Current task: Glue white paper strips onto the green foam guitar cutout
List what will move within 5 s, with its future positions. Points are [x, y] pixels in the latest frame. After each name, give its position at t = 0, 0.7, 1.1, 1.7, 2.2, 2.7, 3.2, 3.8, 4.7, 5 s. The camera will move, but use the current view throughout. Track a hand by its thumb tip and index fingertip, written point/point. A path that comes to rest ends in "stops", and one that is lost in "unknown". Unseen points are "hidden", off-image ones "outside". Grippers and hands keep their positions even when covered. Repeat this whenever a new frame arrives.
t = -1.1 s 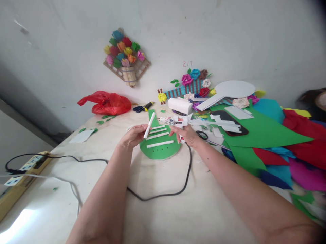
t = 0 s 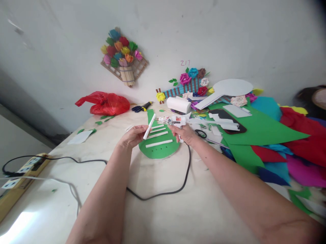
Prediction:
white hot glue gun: [174, 121] [177, 119] [174, 122] [177, 119] [175, 120] [171, 124] [169, 126] [171, 124] [171, 124] [168, 127]
right hand: [169, 126]/[171, 130] [171, 124]/[173, 128] [168, 127]/[171, 132] [171, 124]/[174, 128] [170, 125]/[172, 129] [165, 129]/[168, 132] [163, 133]/[166, 135] [165, 130]/[167, 132] [164, 131]/[167, 133] [162, 135]/[165, 136]

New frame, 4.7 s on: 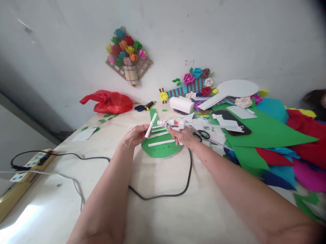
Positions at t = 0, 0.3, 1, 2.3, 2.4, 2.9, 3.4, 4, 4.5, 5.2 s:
white hot glue gun: [174, 124] [171, 127] [172, 126] [168, 130] [169, 128] [168, 130] [169, 130] [167, 132] [185, 116] [188, 117]
white paper strip: [151, 125] [150, 125] [150, 125] [149, 124] [150, 124] [149, 124] [150, 124] [149, 123] [151, 126] [161, 134]
left hand: [149, 127]/[151, 127] [148, 127]/[150, 126] [148, 127]/[151, 126] [147, 126]/[149, 126] [147, 126]/[149, 125] [147, 126]/[149, 126] [148, 126]/[149, 126] [147, 126]/[148, 125] [149, 128]/[150, 128] [157, 137]/[159, 137]
right hand: [167, 130]/[170, 132] [165, 134]/[167, 135] [166, 133]/[167, 134] [164, 137]/[163, 135] [164, 136]/[164, 135] [163, 138]/[162, 137] [163, 137]/[163, 136] [162, 140]/[162, 140] [181, 120]/[183, 128] [185, 116]/[183, 124]

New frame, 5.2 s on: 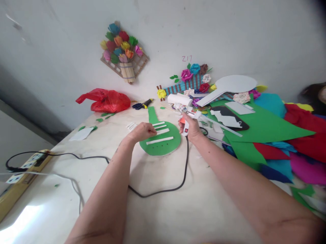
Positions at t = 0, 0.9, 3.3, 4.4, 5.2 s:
white hot glue gun: [185, 113] [186, 114] [174, 121] [179, 116] [182, 115]
white paper strip: [151, 134] [151, 134] [151, 134] [151, 134] [158, 131]
left hand: [155, 134]/[157, 135] [156, 135]/[158, 136] [151, 136]/[149, 123] [152, 128]/[151, 129] [156, 132]/[155, 132]
right hand: [183, 112]/[181, 120] [182, 114]/[179, 122] [168, 127]/[169, 128] [172, 121]/[173, 126] [174, 120]/[175, 123]

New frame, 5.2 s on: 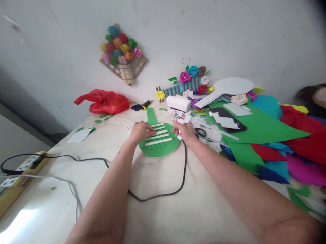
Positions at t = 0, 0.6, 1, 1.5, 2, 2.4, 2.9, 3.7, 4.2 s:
white hot glue gun: [180, 117] [181, 116] [177, 118] [174, 120] [171, 120] [171, 121] [171, 122] [175, 118] [177, 117]
white paper strip: [157, 133] [147, 117] [143, 117] [145, 119] [147, 120] [148, 122] stops
left hand: [155, 133]/[153, 133] [146, 121]/[145, 121] [143, 120]/[144, 119] [145, 121]/[146, 120] [147, 123]/[149, 121] [148, 124]/[150, 123] stops
right hand: [173, 121]/[173, 125] [174, 120]/[174, 124] [170, 123]/[171, 126] [168, 125]/[169, 129] [165, 126]/[164, 126] [165, 125]/[165, 125] [165, 126]/[167, 128] [168, 123]/[169, 125] [169, 122]/[171, 126]

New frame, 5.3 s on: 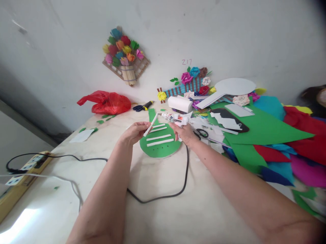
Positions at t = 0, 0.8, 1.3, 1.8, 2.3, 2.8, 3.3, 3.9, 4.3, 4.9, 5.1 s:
white hot glue gun: [177, 119] [171, 123] [169, 125] [173, 122] [170, 125] [168, 126] stops
left hand: [151, 126]/[152, 126] [149, 125]/[150, 124] [148, 125]/[150, 123] [149, 126]/[151, 125] [148, 125]/[149, 123] [147, 124]/[147, 122] stops
right hand: [169, 124]/[170, 125] [164, 128]/[167, 130] [164, 131]/[164, 131] [166, 127]/[167, 128] [163, 130]/[165, 130] [162, 134]/[163, 134] [162, 132]/[163, 132] [162, 132]/[163, 132] [159, 136]/[160, 137] [161, 134]/[162, 133] [161, 134]/[161, 133]

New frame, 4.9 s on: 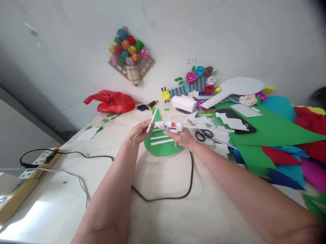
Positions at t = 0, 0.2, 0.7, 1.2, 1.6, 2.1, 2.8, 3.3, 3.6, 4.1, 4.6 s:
white hot glue gun: [171, 126] [171, 125] [170, 127] [167, 129] [170, 127] [169, 128] [174, 123] [188, 116] [190, 116] [188, 118] [188, 118]
white paper strip: [152, 120] [151, 120] [151, 120] [150, 120] [151, 120] [151, 120] [152, 122] [159, 125] [163, 127] [163, 130] [163, 131]
left hand: [151, 123]/[151, 120] [151, 122]/[151, 119] [151, 123]/[150, 121] [150, 122]/[151, 122] [150, 122]/[151, 121] [151, 122]/[152, 121] [152, 124]/[152, 122] [158, 128]/[156, 127] [161, 129]/[161, 128] [160, 132]/[161, 131] [161, 132]/[162, 131]
right hand: [165, 133]/[166, 132] [165, 133]/[165, 132] [164, 135]/[164, 133] [162, 137]/[162, 137] [163, 135]/[163, 133] [163, 135]/[162, 134] [168, 128]/[169, 129] [182, 116]/[183, 122] [183, 117]/[184, 123] [180, 120]/[181, 124] [180, 121]/[180, 125]

